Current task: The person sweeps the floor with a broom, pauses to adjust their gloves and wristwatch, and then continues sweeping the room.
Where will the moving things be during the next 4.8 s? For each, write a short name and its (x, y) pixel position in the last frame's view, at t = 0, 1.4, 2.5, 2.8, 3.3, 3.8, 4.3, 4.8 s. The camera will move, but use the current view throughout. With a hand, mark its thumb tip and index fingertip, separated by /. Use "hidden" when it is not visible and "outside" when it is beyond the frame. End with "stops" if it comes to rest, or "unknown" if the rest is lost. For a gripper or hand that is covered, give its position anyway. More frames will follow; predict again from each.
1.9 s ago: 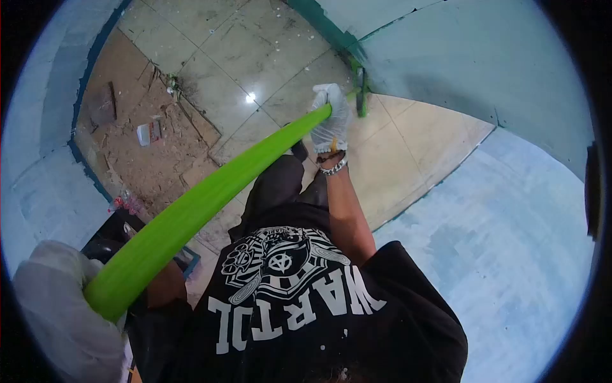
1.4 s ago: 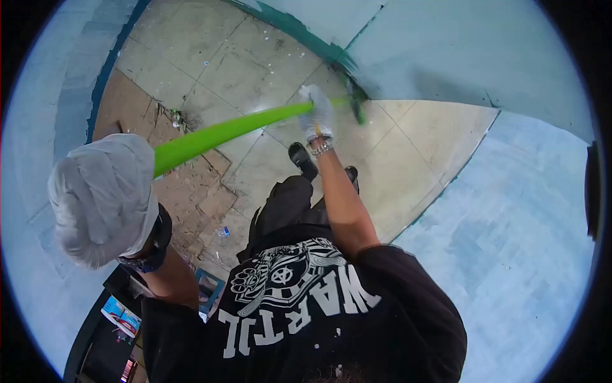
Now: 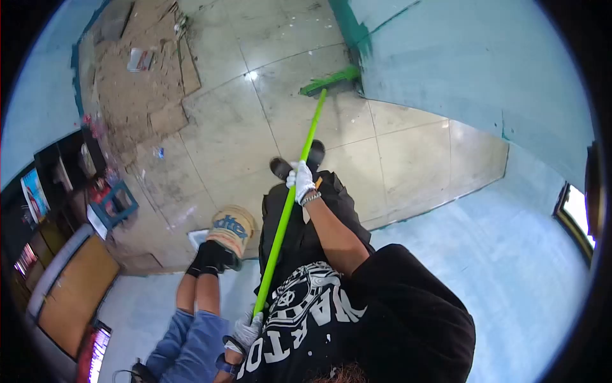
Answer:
green broom: (298, 174) (341, 182) (348, 186) (344, 194) (344, 196) (343, 191) (345, 173) (344, 167)
left hand: (256, 310)/(263, 306) (330, 293)/(338, 300) (337, 290)/(345, 299) (334, 289)/(347, 296) (338, 289)/(351, 296) (341, 277)/(350, 287) (337, 260)/(344, 274) (341, 276)/(349, 281)
right hand: (300, 160)/(292, 164) (337, 161)/(337, 165) (341, 157)/(345, 161) (342, 155)/(346, 161) (339, 161)/(342, 161) (340, 153)/(344, 156) (347, 140)/(347, 145) (347, 147)/(350, 151)

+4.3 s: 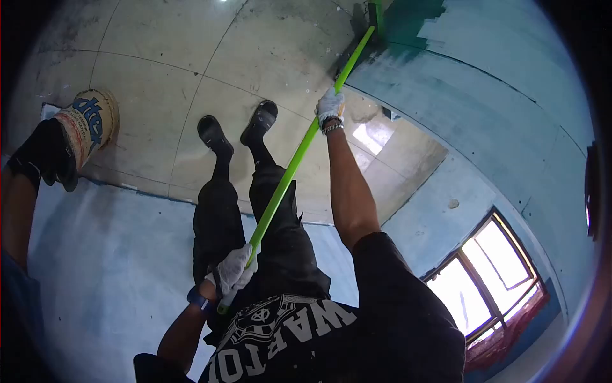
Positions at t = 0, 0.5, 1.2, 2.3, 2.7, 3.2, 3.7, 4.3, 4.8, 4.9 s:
green broom: (312, 132) (325, 125) (305, 104) (288, 157) (289, 153) (283, 157) (286, 153) (294, 131) (237, 182) (245, 181)
left hand: (245, 251)/(250, 276) (243, 277)/(250, 287) (216, 283)/(221, 291) (214, 319)/(215, 322) (209, 324)/(210, 326) (199, 326)/(201, 329) (190, 328)/(191, 334) (209, 274)/(211, 283) (197, 359)/(193, 358) (200, 343)/(196, 343)
right hand: (317, 102)/(314, 106) (324, 108)/(320, 114) (297, 108)/(290, 110) (278, 154)/(273, 162) (280, 160)/(271, 163) (274, 164)/(267, 167) (270, 173)/(259, 174) (292, 124)/(281, 127) (221, 214)/(217, 214) (234, 210)/(230, 207)

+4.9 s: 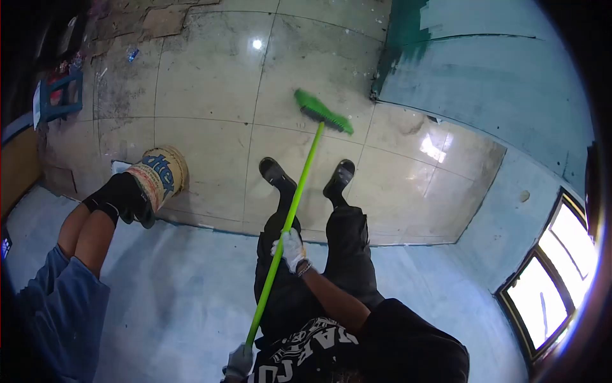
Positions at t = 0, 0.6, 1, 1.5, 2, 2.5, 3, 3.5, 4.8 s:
green broom: (294, 207) (309, 195) (331, 172) (370, 150) (367, 133) (324, 152) (313, 186) (314, 173) outside
left hand: (251, 349)/(248, 349) (272, 323)/(273, 329) (307, 310)/(309, 315) (350, 281)/(356, 283) (342, 248)/(351, 247) (297, 276)/(305, 280) (318, 313)/(322, 300) (304, 323)/(311, 313) unknown
right hand: (286, 232)/(284, 231) (295, 232)/(296, 223) (312, 233)/(316, 223) (360, 181)/(354, 174) (348, 136)/(348, 138) (306, 177)/(306, 179) (304, 160)/(304, 171) (359, 177)/(317, 170) unknown

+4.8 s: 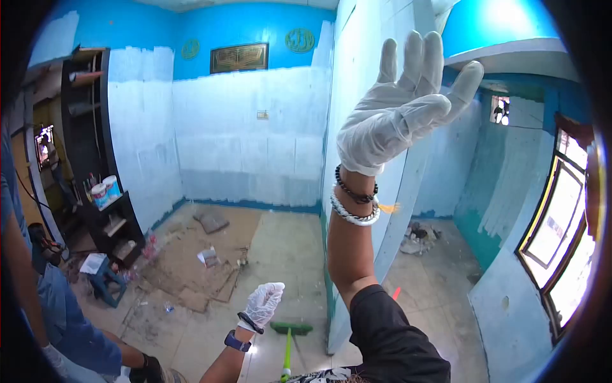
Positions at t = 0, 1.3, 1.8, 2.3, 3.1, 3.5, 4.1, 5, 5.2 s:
green broom: (288, 358) (296, 349) (308, 350) stops
left hand: (278, 295)/(279, 289) (313, 362)/(314, 369) (316, 298)/(313, 283) (323, 306)/(326, 304) (309, 283)/(306, 278) (312, 298)/(315, 294) (314, 303)/(311, 297) (251, 282)/(262, 263) (213, 234)/(226, 208)
right hand: (477, 128)/(466, 62) (367, 237)/(340, 228) (346, 238)/(323, 228) (373, 208)/(349, 184) (295, 214)/(314, 194) (293, 216)/(307, 199) (302, 211)/(304, 200) (332, 240)/(304, 225) (281, 307)/(285, 282)

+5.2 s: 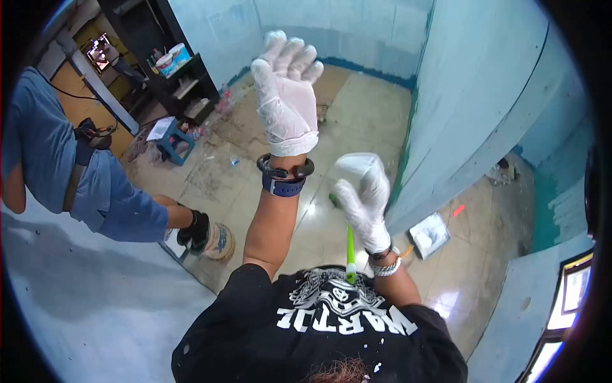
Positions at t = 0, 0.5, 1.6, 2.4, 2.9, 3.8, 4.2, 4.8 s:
right hand: (332, 184)/(346, 151) (303, 155)/(316, 74) (364, 139)/(380, 125) (353, 144)/(338, 134) (342, 115)/(342, 84) (348, 123)/(346, 110) (324, 179)/(328, 166) (325, 195)/(329, 180)

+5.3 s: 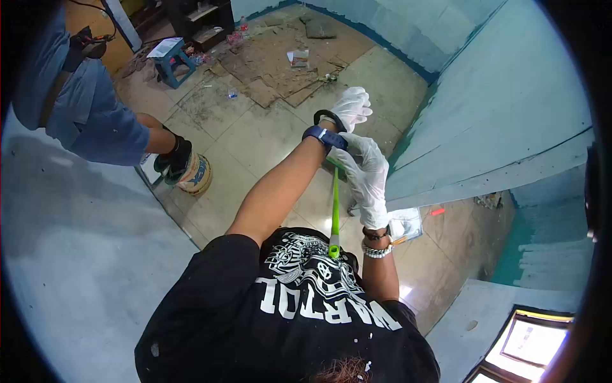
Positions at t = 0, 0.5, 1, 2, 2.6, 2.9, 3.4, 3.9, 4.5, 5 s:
left hand: (365, 92)/(367, 90) (363, 89)/(362, 80) (390, 122)/(391, 112) (351, 112)/(355, 93) (364, 110)/(357, 91) (371, 112)/(366, 94) (356, 110)/(358, 100) (353, 134)/(351, 134) (372, 132)/(373, 130) (379, 142)/(378, 139)
right hand: (338, 154)/(345, 137) (332, 155)/(340, 140) (334, 167)/(339, 152) (327, 159)/(333, 156) (326, 165)/(332, 156) (336, 170)/(329, 155) (319, 166)/(317, 160) (312, 161)/(314, 163) (301, 172)/(311, 150) (335, 176)/(335, 167)

